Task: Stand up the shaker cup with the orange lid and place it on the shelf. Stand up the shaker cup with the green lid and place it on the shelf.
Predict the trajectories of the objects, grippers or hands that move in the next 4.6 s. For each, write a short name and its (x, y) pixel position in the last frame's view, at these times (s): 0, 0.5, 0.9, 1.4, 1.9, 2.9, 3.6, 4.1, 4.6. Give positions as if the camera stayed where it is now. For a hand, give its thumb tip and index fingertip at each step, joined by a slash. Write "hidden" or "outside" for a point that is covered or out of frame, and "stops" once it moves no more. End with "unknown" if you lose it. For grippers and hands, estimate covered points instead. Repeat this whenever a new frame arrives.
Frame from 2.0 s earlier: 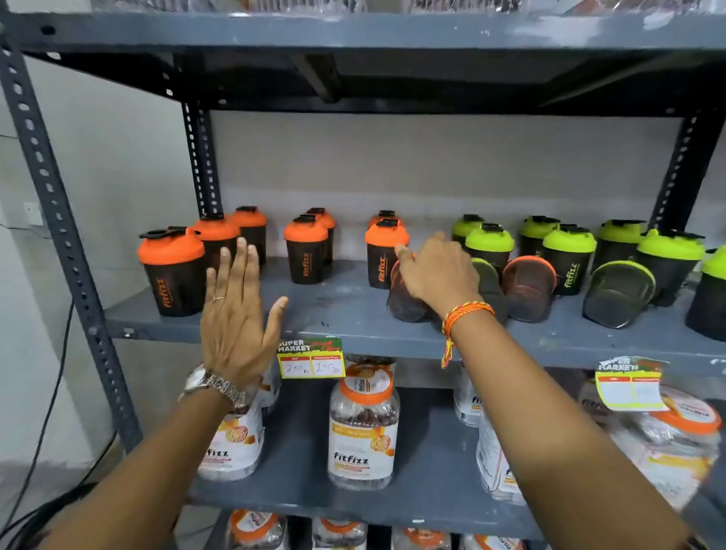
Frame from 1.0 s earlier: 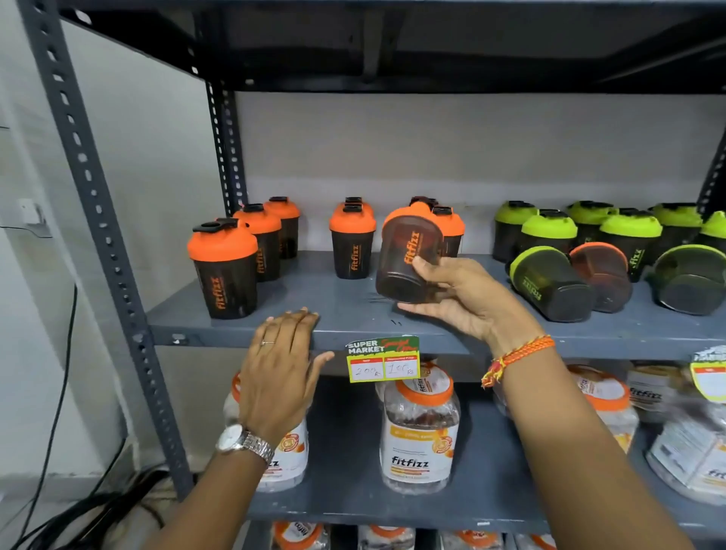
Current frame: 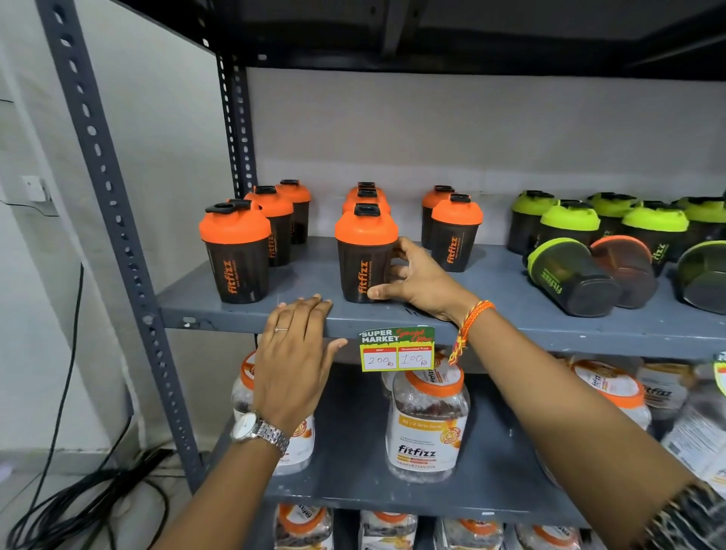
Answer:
green-lid shaker cup: (573, 277) (573, 277) (561, 276) (570, 273) (605, 245) (594, 261) (620, 257) stops
orange-lid shaker cup: (625, 270) (625, 270) (625, 270) (625, 270) (625, 270) (625, 270) (625, 270) (626, 267) (699, 249)
left hand: (338, 336)/(320, 307) (351, 321)/(340, 298) (515, 340)/(490, 307) (521, 351)/(500, 317) stops
right hand: (367, 296)/(377, 249) (422, 282)/(434, 232) (576, 246)/(616, 254) (576, 272)/(613, 280) (629, 260)/(607, 262) (593, 300)/(595, 272) (691, 258)/outside (670, 259)/(701, 274) outside

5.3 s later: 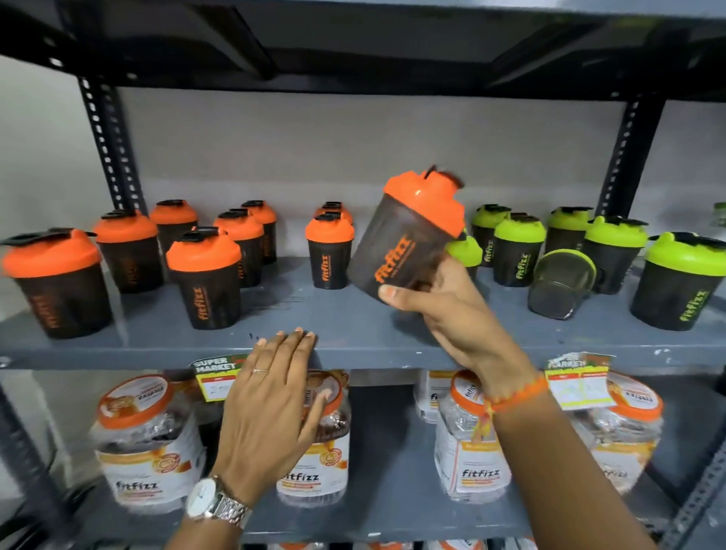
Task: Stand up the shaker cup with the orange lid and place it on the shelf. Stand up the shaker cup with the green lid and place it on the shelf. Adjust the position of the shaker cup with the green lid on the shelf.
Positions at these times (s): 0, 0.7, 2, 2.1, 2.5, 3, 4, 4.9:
green-lid shaker cup: (465, 256) (465, 256) (465, 256) (465, 256) (465, 256) (465, 256) (465, 256) (452, 275)
orange-lid shaker cup: (406, 238) (325, 274) stops
green-lid shaker cup: (560, 284) (560, 284) (567, 286) (563, 285) (559, 288) (567, 290) (549, 272) (553, 276)
left hand: (322, 386)/(303, 340) (326, 398)/(301, 342) (448, 366)/(419, 332) (444, 366)/(417, 332) (440, 367)/(415, 332) (438, 366)/(415, 333) (441, 367)/(416, 334) (447, 323)/(412, 277)
right hand: (381, 295)/(390, 247) (324, 320)/(324, 281) (599, 258)/(600, 298) (580, 256)/(596, 293) (564, 267)/(576, 289) (569, 282)/(585, 303) (560, 284)/(545, 260) (550, 324)/(551, 264)

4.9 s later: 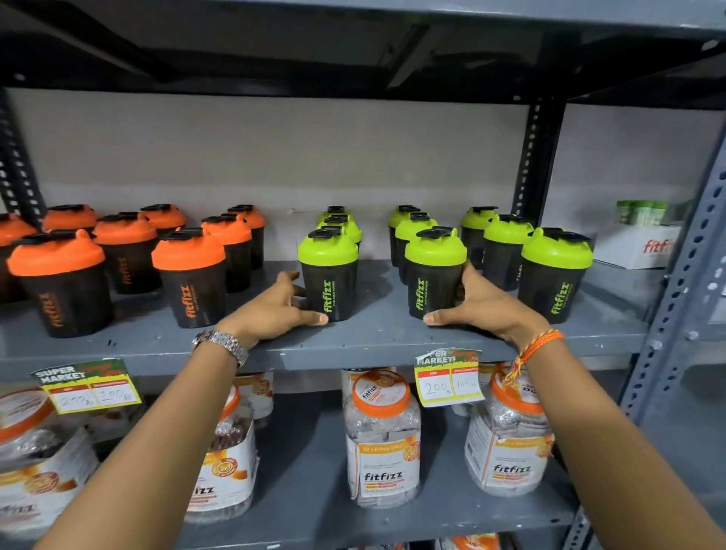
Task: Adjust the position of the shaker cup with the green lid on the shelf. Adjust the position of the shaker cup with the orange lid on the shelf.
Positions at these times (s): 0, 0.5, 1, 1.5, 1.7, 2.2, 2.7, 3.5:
green-lid shaker cup: (329, 274) (348, 279) stops
left hand: (325, 323)/(303, 278) (344, 326)/(335, 289) (343, 330)/(333, 294) (325, 336)/(306, 279) (258, 330)/(247, 281) (43, 343)/(14, 307) (69, 337)/(77, 288) (64, 340)/(72, 297)
right hand: (424, 321)/(437, 262) (447, 322)/(446, 274) (446, 322)/(444, 284) (455, 326)/(481, 267) (445, 309)/(490, 247) (192, 322)/(237, 270) (196, 331)/(216, 284) (194, 338)/(216, 293)

